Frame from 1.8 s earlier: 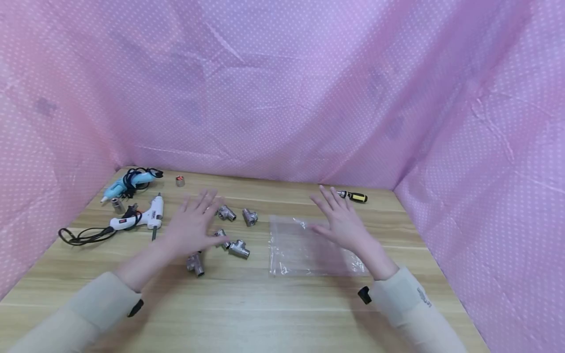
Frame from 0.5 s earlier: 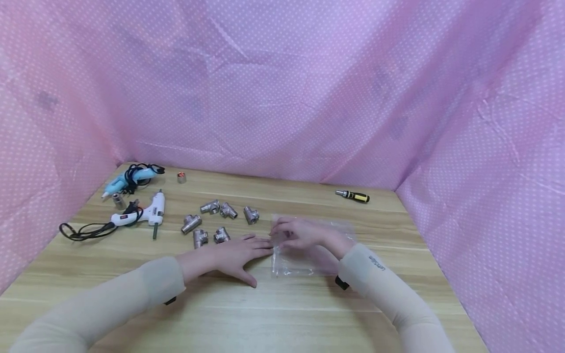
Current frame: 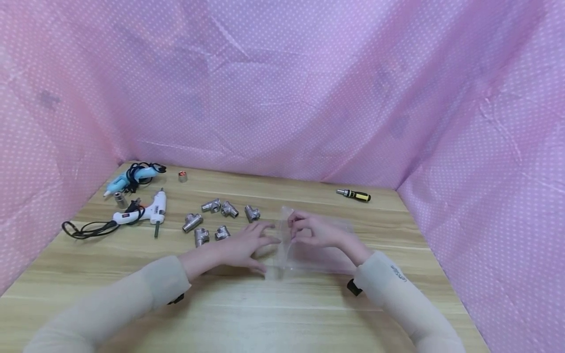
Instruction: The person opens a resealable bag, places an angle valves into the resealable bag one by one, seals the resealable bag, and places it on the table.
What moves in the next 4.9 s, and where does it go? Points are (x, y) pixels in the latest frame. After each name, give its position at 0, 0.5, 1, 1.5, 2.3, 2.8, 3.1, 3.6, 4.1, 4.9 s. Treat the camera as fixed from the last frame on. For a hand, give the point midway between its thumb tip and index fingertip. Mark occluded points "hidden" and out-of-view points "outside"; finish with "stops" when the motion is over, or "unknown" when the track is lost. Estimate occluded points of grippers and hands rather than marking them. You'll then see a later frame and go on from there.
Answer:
clear resealable plastic bag: (313, 247) (314, 246) (314, 245) (308, 240) (307, 234) (310, 238) (310, 244) (311, 244) (312, 245) (315, 246)
left hand: (272, 257) (278, 249) (274, 238) (275, 242) (275, 244) (280, 243) (280, 246) (271, 239) (241, 240) (238, 245)
right hand: (290, 243) (303, 242) (314, 239) (311, 238) (298, 228) (313, 239) (306, 238) (292, 228) stops

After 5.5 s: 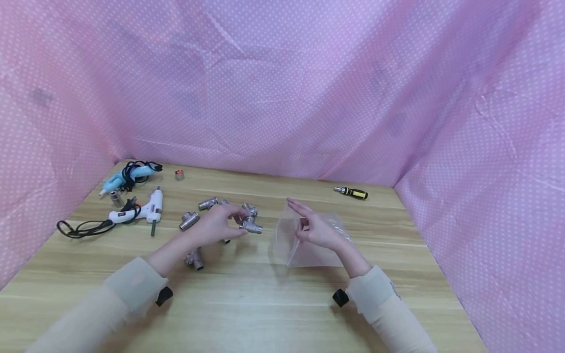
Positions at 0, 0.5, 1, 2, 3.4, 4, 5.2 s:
metal angle valve: (251, 227) (276, 232) (278, 231) (305, 248) stops
metal angle valve: (194, 260) (194, 260) (194, 260) (194, 260) (195, 260) (198, 259) (247, 221)
left hand: (245, 228) (270, 233) (274, 233) (260, 223) (190, 260) (193, 259) (242, 223)

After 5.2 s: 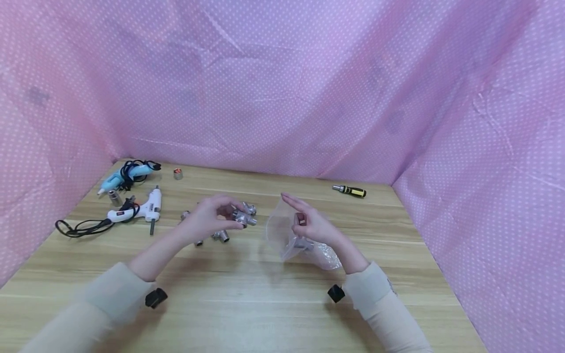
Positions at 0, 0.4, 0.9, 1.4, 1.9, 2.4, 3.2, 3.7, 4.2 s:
metal angle valve: (245, 219) (269, 227) (274, 234) (287, 246) stops
metal angle valve: (198, 241) (198, 241) (198, 241) (198, 241) (198, 241) (198, 241) (198, 235) (203, 228) (218, 220)
left hand: (241, 221) (265, 229) (273, 236) (260, 226) (221, 224) (196, 233) (197, 238) (205, 229) (217, 219)

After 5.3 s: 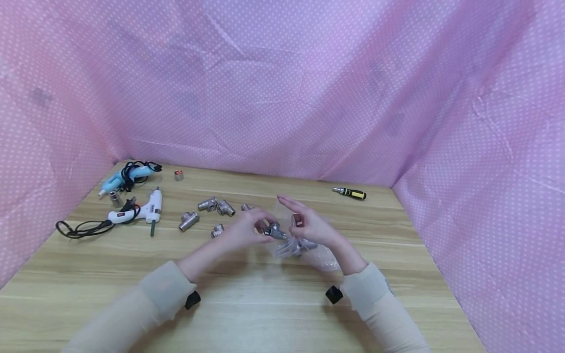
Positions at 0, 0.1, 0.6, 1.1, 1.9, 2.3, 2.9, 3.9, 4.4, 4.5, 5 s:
metal angle valve: (275, 231) (275, 233) (287, 250) hidden hidden hidden hidden hidden hidden hidden hidden
metal angle valve: (217, 231) (217, 231) (217, 231) (217, 231) (217, 231) (221, 235) (228, 231) (261, 222) (273, 229) (275, 231) (288, 251)
left hand: (273, 233) (274, 235) (271, 231) (242, 220) (217, 231) (216, 234) (221, 230) (257, 223) (273, 232) (273, 232) (266, 226)

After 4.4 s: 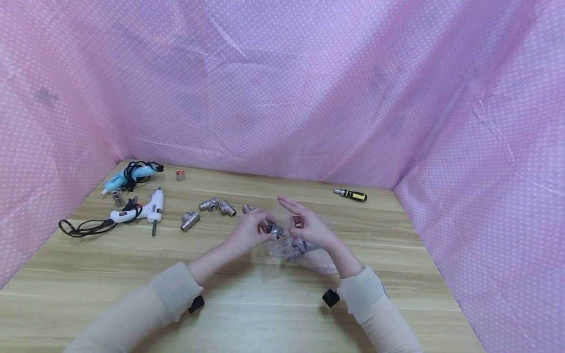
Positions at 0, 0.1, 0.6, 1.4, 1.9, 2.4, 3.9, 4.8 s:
metal angle valve: (274, 229) (276, 231) (288, 251) hidden hidden hidden hidden hidden
metal angle valve: (190, 221) (190, 221) (190, 221) (190, 221) (190, 221) (190, 221) (230, 210) (277, 235)
left hand: (273, 233) (274, 233) (267, 226) (215, 214) (190, 219) (186, 223) (230, 213) (276, 238)

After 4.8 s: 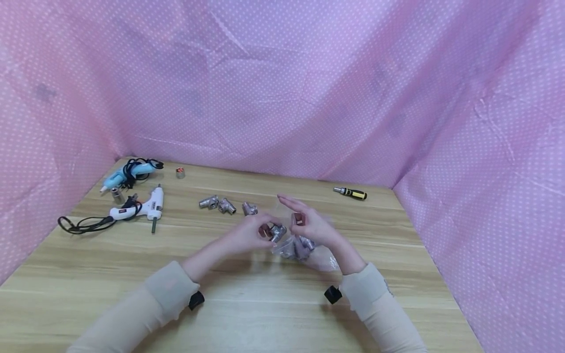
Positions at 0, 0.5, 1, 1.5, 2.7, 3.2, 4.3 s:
metal angle valve: (276, 232) (288, 248) hidden hidden hidden hidden hidden
metal angle valve: (208, 202) (208, 202) (208, 202) (208, 202) (208, 202) (212, 198) (254, 218)
left hand: (275, 236) (275, 230) (244, 208) (216, 201) (209, 201) (212, 199) (254, 222)

